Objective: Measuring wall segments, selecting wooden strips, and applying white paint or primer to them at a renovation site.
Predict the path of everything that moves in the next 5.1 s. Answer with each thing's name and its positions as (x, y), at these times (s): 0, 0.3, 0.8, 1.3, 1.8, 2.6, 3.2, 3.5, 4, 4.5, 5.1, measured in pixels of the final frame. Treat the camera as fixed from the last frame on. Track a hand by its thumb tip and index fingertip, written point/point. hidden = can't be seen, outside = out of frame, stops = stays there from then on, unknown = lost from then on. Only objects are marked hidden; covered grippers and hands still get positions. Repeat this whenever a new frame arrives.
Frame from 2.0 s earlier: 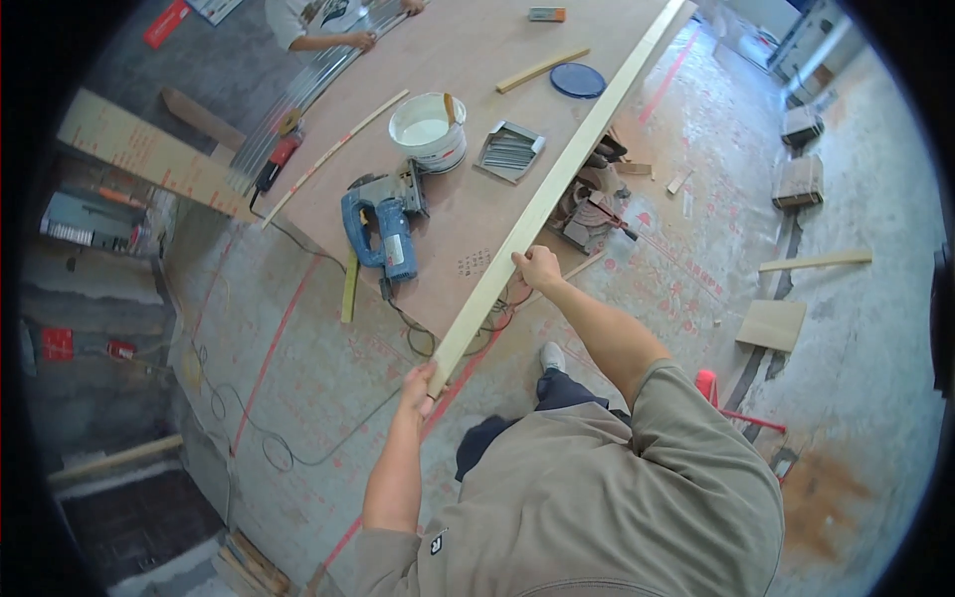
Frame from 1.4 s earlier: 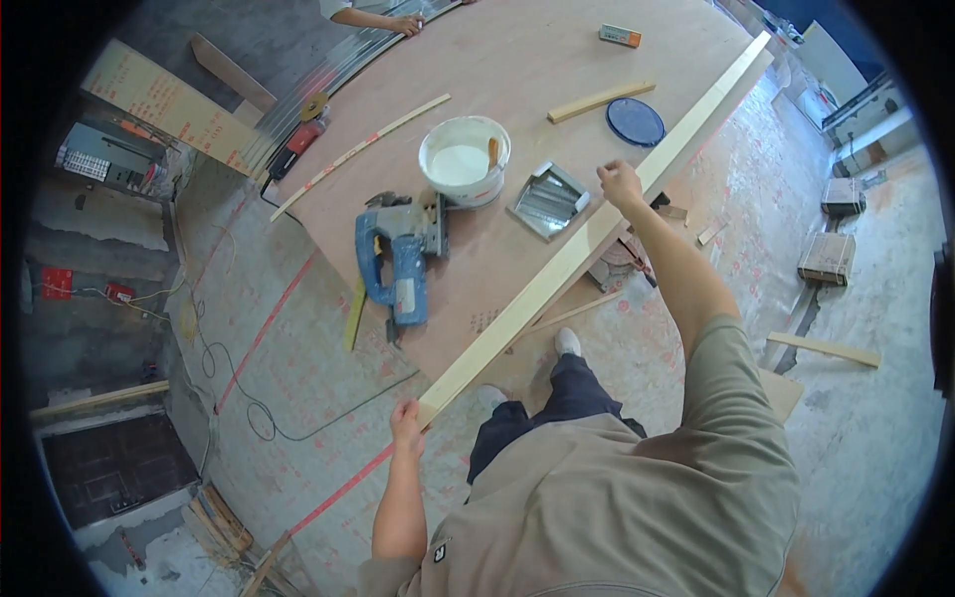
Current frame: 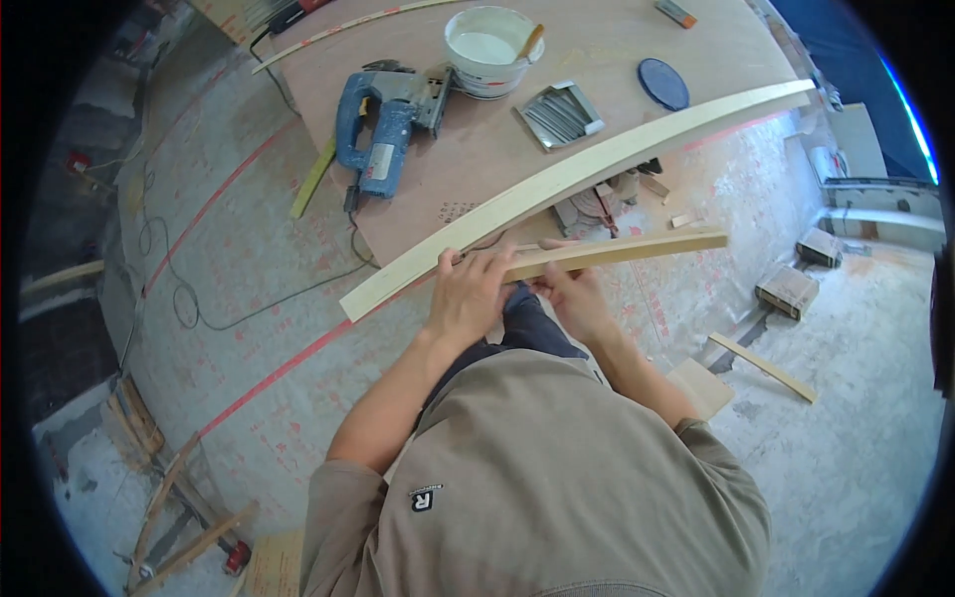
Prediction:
long wide plywood strip with red print: (575, 169) (575, 169) (602, 156) (609, 158) (573, 177) (532, 200) (634, 163) (695, 187) (708, 178) (755, 128) (788, 148)
short wooden stick: (604, 252) (556, 283) (654, 175) (677, 173) (617, 225) (426, 298) (594, 211) (681, 183) (725, 159) (725, 125) (686, 238)
left hand: (508, 290)/(509, 256) (481, 307)/(480, 290) (392, 296)/(360, 272) (394, 304)/(367, 285) (392, 309)/(372, 275) (336, 308)/(352, 301) (398, 323)/(377, 289) (428, 421)/(410, 394) (430, 414)/(421, 394) (524, 218)/(494, 159) unknown
right hand: (559, 261)/(551, 248) (572, 297)/(583, 273) (669, 196)/(669, 205) (687, 194)/(685, 202) (583, 260)/(584, 268) (439, 343)/(456, 337) (587, 248)/(596, 246) (704, 180)/(683, 169) (749, 183)/(729, 172) (754, 207)/(770, 189) (760, 262)/(778, 248)

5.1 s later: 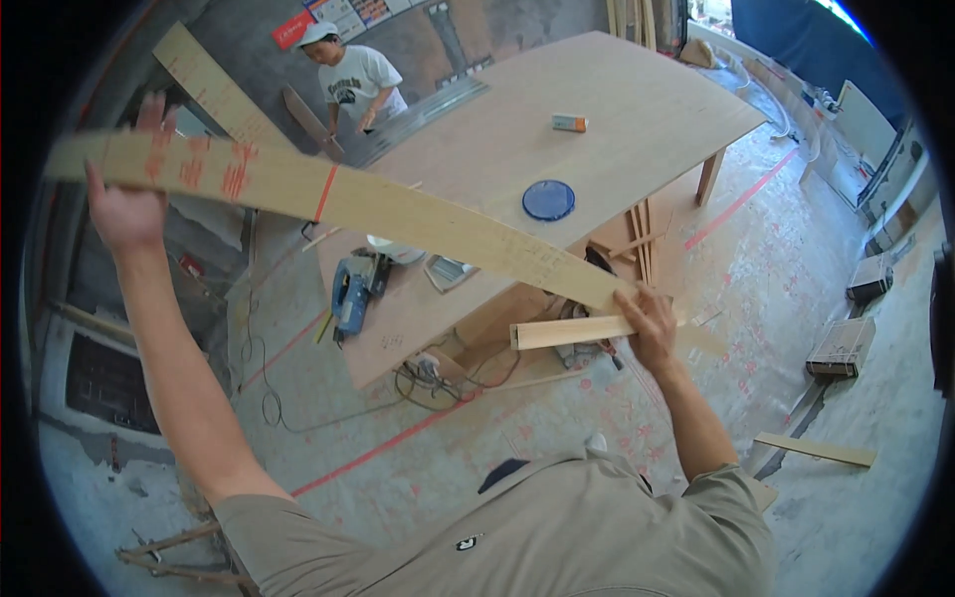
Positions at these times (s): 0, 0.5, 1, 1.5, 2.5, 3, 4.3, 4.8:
long wide plywood strip with red print: (410, 218) (503, 295) (495, 311) (521, 296) (425, 328) (442, 332) (485, 319) (508, 285)
short wooden stick: (589, 328) (642, 226) (616, 211) (627, 209) (348, 435) (411, 317) (405, 306) (405, 306)
left hand: (92, 148)/(133, 116) (351, 342)/(362, 330) (420, 337)/(428, 328) (472, 319)/(481, 325) (296, 452)/(302, 452) (318, 445)/(315, 436) (335, 415)/(344, 406) (292, 458)/(294, 462)
right hand: (630, 317)/(618, 291) (674, 222)/(648, 193) (633, 193)/(615, 185) (654, 207)/(635, 192) (378, 424)/(375, 414) (422, 316)/(415, 305) (364, 399)/(371, 399) (435, 480)/(438, 468)

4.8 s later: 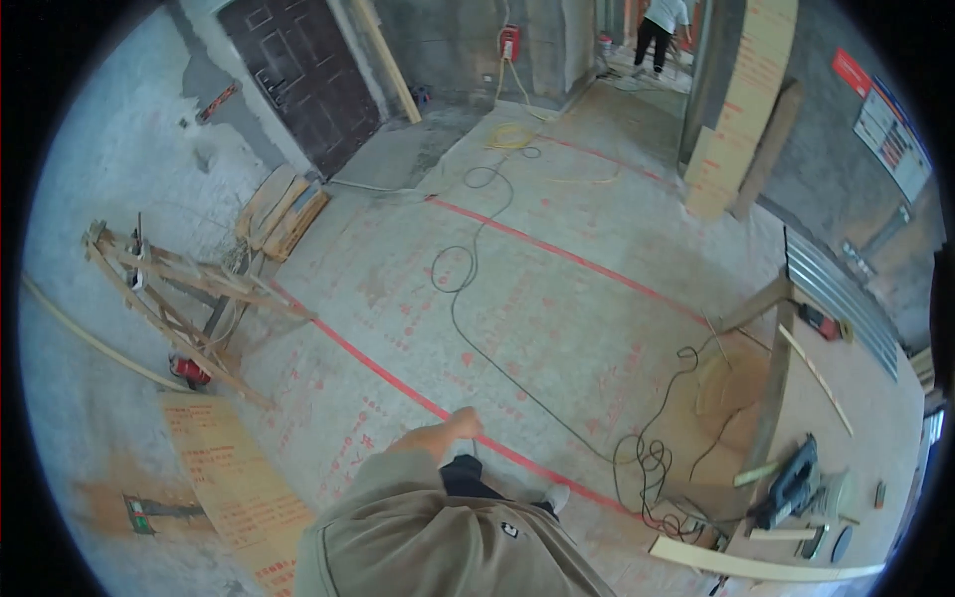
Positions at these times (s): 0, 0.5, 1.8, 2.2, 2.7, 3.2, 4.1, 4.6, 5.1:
left hand: (486, 429)/(480, 431) (385, 400)/(388, 395) (621, 154)/(617, 156) (744, 152)/(736, 157) (785, 186)/(782, 187) (853, 224)/(851, 225) (913, 306)/(911, 307) unknown
right hand: (583, 575)/(594, 567) (580, 522)/(579, 524) (735, 204)/(736, 211) (782, 196)/(782, 201) (829, 265)/(828, 272) (834, 287)/(831, 288) (893, 369)/(891, 369) (913, 411)/(911, 412) unknown

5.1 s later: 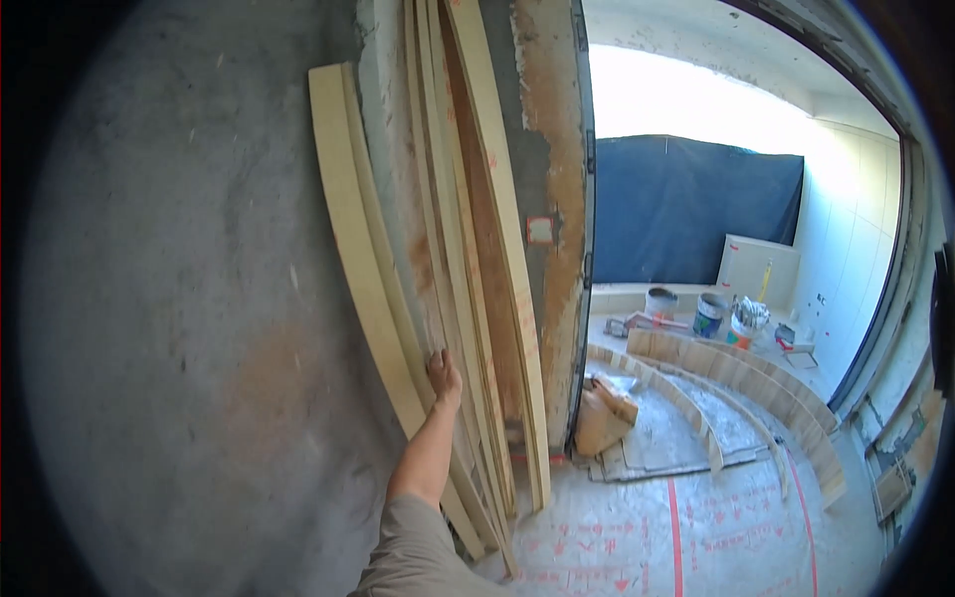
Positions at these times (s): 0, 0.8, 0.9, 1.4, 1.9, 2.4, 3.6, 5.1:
long narrow wooden strip: (445, 351) (695, 481) (732, 498) (877, 471) (914, 459) hidden hidden hidden
left hand: (439, 356)/(439, 356) (651, 405)/(642, 423) (721, 411)/(711, 427) (892, 403)/(892, 418) unknown
right hand: (481, 416)/(525, 430) (690, 542)/(693, 537) (720, 538)/(725, 533) (849, 522)/(856, 515) (886, 508)/(899, 497) unknown

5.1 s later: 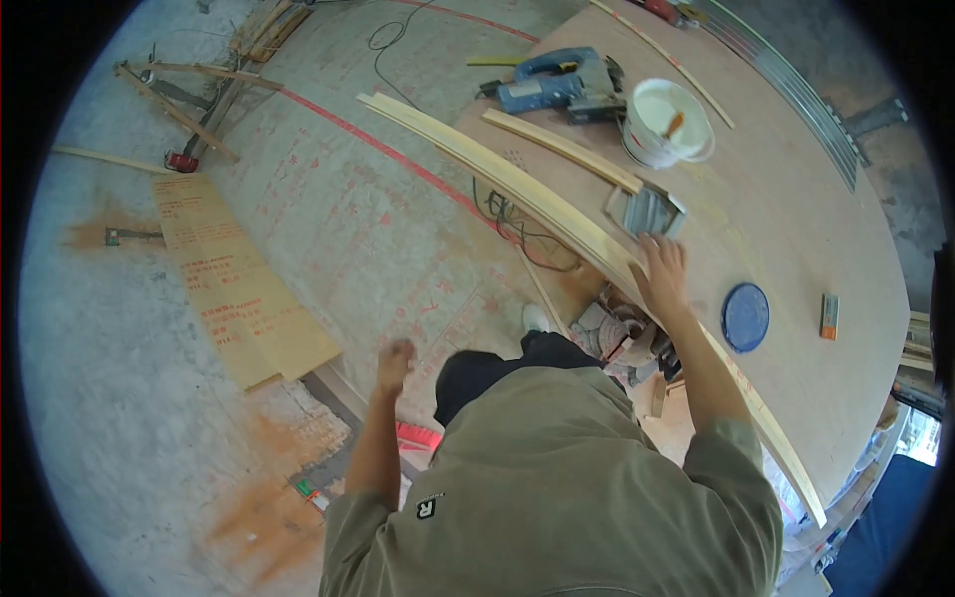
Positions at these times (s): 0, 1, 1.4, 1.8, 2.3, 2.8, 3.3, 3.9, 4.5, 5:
short wooden stick: (575, 152) (454, 199) (418, 170) (398, 152) (381, 140) (473, 223) (567, 276) (595, 309) (617, 317) (691, 407)
long narrow wooden strip: (600, 261) (556, 225) (534, 205) (475, 154) (458, 139) (495, 171) (589, 255) (625, 284) (670, 323) (679, 335)
left hand: (409, 346)/(412, 343) (378, 111)/(380, 113) (383, 108)/(384, 110) (382, 111)/(389, 117) (380, 116)/(389, 119) (379, 116)/(390, 113) (377, 108)/(381, 103) (453, 165)/(468, 151) (577, 256)/(601, 247) (572, 241)/(588, 231)
right hand: (642, 268)/(650, 238) (435, 254)/(443, 264) (399, 219)/(409, 226) (377, 198)/(385, 210) (363, 186)/(369, 194) (436, 253)/(441, 268) (512, 298)/(516, 304) (557, 344)/(561, 349) (596, 375)/(600, 379) (659, 435)/(662, 432)

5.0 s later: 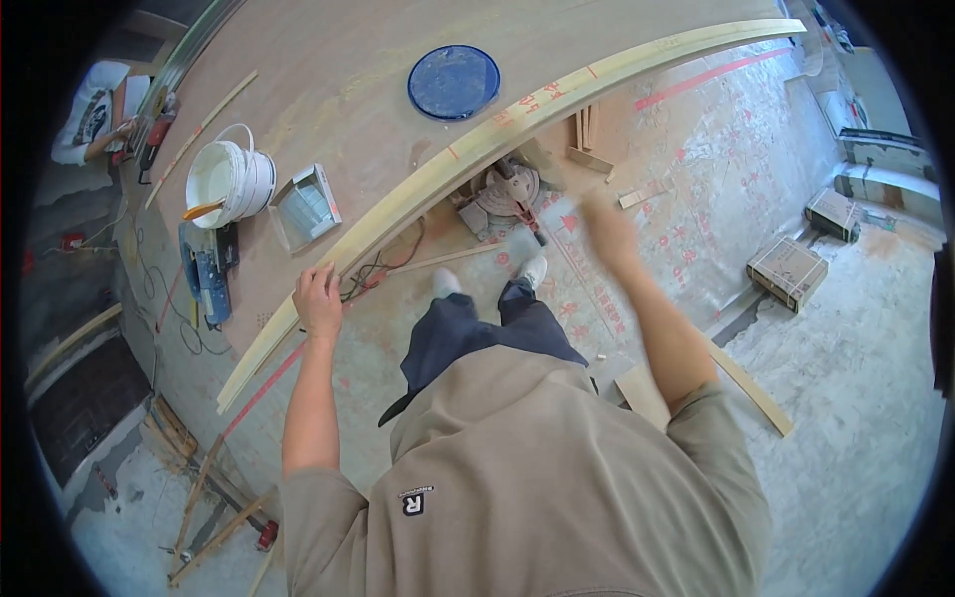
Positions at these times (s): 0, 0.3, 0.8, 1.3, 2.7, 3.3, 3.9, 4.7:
short wooden stick: (560, 172) (507, 185) (538, 160) (687, 89) (799, 45) (773, 10) outside outside
long narrow wooden strip: (473, 163) (487, 155) (509, 143) (531, 129) (622, 79) (628, 93) (555, 111) (516, 136)
left hand: (338, 283)/(330, 266) (407, 236)/(390, 212) (442, 199)/(435, 182) (420, 211)/(411, 199) (593, 122)/(567, 78) (597, 132)/(573, 86) (612, 91)/(584, 63) (610, 78)/(597, 63)
right hand: (587, 218)/(588, 210) (580, 219)/(584, 211) (609, 199)/(613, 194) (706, 129)/(707, 130) (804, 72)/(803, 74) (786, 41)/(786, 39) (688, 44)/(671, 17) (692, 34)/(685, 28)

